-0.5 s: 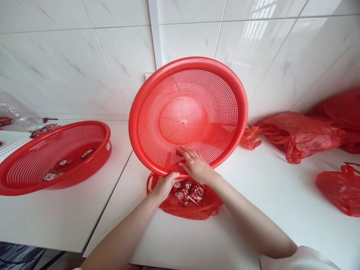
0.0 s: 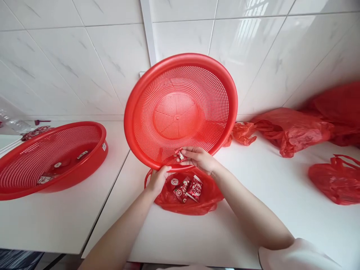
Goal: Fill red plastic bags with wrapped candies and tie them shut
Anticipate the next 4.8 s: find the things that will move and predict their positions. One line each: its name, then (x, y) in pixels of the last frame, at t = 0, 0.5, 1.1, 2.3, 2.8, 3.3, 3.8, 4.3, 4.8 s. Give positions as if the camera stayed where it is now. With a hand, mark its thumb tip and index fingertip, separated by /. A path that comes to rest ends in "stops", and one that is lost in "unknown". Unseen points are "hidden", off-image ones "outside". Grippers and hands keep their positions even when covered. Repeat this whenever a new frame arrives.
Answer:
large red plastic colander: (181, 113) (154, 114) (173, 94) outside (64, 160) (57, 156) stops
red plastic colander: (51, 159) (51, 159) (44, 164) (145, 143) (151, 143) stops
red plastic bag of candies: (187, 192) (187, 192) (187, 192) (187, 192) (187, 192) (187, 192) (188, 190) (187, 169) (186, 163)
small red and white wrapped candy: (179, 156) (180, 180) hidden hidden hidden hidden hidden hidden hidden
left hand: (171, 165)/(174, 159) (159, 158)/(163, 153) (107, 162)/(80, 157) (148, 156)/(146, 155) unknown
right hand: (182, 152)/(177, 151) (186, 163)/(176, 152) (210, 138)/(217, 128) (113, 203)/(114, 185) (101, 165)/(107, 143) (178, 183)/(170, 178) (221, 185)/(213, 167) (254, 121)/(252, 119) (225, 164)/(210, 138)

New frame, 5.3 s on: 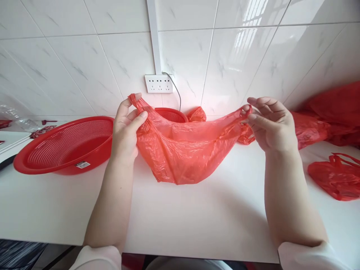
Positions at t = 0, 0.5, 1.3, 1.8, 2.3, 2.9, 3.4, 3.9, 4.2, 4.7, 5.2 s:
red plastic bag of candies: (186, 149) (187, 142) (180, 175) (178, 177) (186, 168) (197, 168) (193, 180) (192, 203) (192, 203) (190, 200) (187, 199)
left hand: (148, 112)/(143, 97) (136, 105)/(140, 102) (191, 132)/(186, 160) (172, 120)/(205, 150) (186, 126)/(208, 146) (203, 147)/(207, 131) (196, 149)/(196, 156) (213, 161)/(217, 161) (218, 165)/(219, 165) (211, 158)/(214, 154) (207, 152)/(209, 152)
right hand: (251, 118)/(254, 101) (257, 106)/(243, 115) (201, 151)/(193, 134) (207, 139)/(206, 138) (212, 160)/(201, 148) (205, 143)/(201, 127) (244, 150)/(234, 156) (224, 157)/(220, 161) (220, 160)/(217, 163) (215, 149)/(213, 155) (211, 146)/(209, 150)

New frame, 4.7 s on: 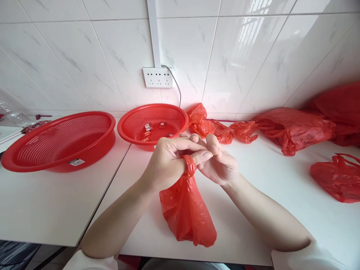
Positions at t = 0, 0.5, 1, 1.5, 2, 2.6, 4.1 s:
red plastic bag of candies: (187, 208) (185, 206) (184, 206) (183, 205) (184, 204) (183, 205) (192, 167)
left hand: (212, 159)/(215, 155) (208, 152)/(210, 152) (209, 152)/(210, 151) (210, 155)/(206, 158) (208, 152)/(205, 158) (216, 157)/(218, 162) (165, 135)/(174, 118)
right hand: (217, 150)/(215, 155) (212, 146)/(210, 150) (211, 145)/(208, 151) (209, 147)/(208, 152) (210, 146)/(207, 150) (219, 151)/(219, 129) (222, 120)/(220, 125)

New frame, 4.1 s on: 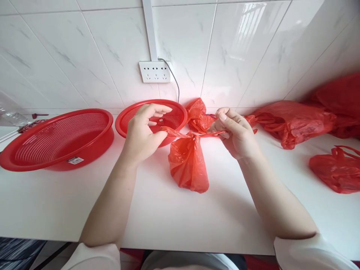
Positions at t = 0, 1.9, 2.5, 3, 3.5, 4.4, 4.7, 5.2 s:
red plastic bag of candies: (189, 161) (323, 170) stops
red plastic bag: (222, 126) (222, 126) (221, 159) (204, 172) (201, 160) (204, 151) (199, 166) (196, 154)
small crumpled red plastic bag: (251, 123) (251, 123) (231, 134) (231, 143) stops
left hand: (163, 131)/(171, 113) (172, 133)/(167, 140) (211, 166)/(211, 143) (190, 162)/(194, 162) (188, 162)/(188, 159) (173, 130)/(173, 128) (190, 181)/(198, 183) (187, 162)/(188, 154)
right hand: (220, 113)/(219, 119) (256, 130)/(258, 132) (221, 146)/(225, 157) unknown

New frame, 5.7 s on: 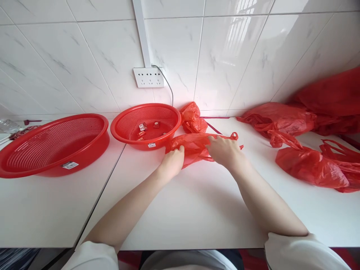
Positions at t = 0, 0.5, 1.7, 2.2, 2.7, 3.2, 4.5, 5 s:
red plastic colander: (146, 126) (146, 126) (146, 126) (146, 126) (148, 122) (158, 118) (166, 117) (164, 117)
red plastic bag: (192, 149) (183, 162) (173, 169) (177, 169) stops
left hand: (175, 160)/(180, 153) (170, 163)/(170, 157) (161, 183)/(165, 157) (141, 140)/(146, 151) (148, 154)/(154, 151) (154, 159)/(160, 156) (159, 161)/(163, 156) (159, 160)/(164, 157)
right hand: (210, 145)/(212, 144) (203, 161)/(201, 165) (194, 175)/(178, 157) (184, 163)/(179, 158) (176, 140)/(171, 143) (184, 144)/(185, 149) (178, 143)/(171, 138) (180, 149)/(174, 149)

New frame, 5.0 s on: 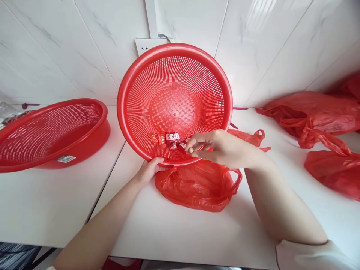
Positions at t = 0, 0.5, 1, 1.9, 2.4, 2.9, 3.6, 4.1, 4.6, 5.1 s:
tan peanut-shaped candy: (191, 150) (250, 162) (192, 170) stops
red, white and gold wrapped candy: (183, 145) (183, 145) (182, 148) (181, 153) (184, 136) (184, 135) (183, 137) (188, 147) (205, 179) (205, 179)
small red and silver wrapped candy: (174, 146) (174, 146) (174, 146) hidden hidden hidden hidden hidden (182, 147) (179, 145)
right hand: (197, 153)/(188, 152) (240, 165)/(227, 157) (183, 149)/(176, 145) (184, 150)/(182, 148) (191, 135)/(195, 134) (185, 140)/(181, 133) (182, 142)/(185, 135) (185, 149)/(186, 152) (182, 152)/(180, 147) (181, 146)/(180, 146)

